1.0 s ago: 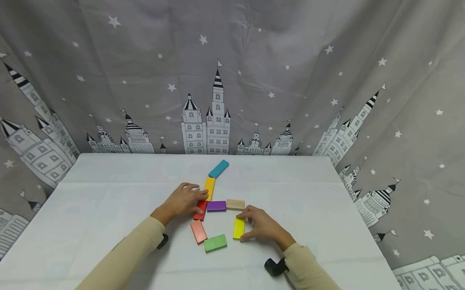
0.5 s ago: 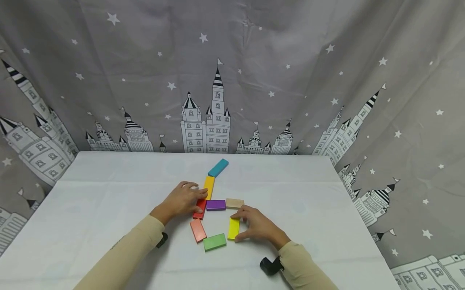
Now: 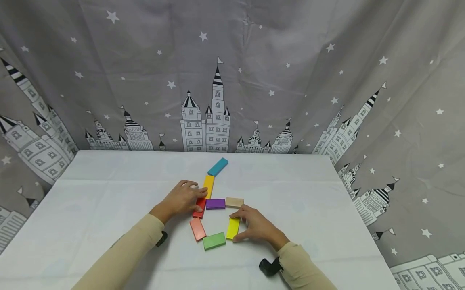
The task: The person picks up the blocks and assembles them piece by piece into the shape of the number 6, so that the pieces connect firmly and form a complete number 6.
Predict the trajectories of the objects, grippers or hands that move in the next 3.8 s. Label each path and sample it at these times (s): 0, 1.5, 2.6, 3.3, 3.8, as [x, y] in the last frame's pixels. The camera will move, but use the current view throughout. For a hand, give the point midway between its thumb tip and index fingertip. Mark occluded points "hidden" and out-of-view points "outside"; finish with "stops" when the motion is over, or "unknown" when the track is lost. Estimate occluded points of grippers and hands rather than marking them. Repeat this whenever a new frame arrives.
right hand: [222, 228] [225, 205] stops

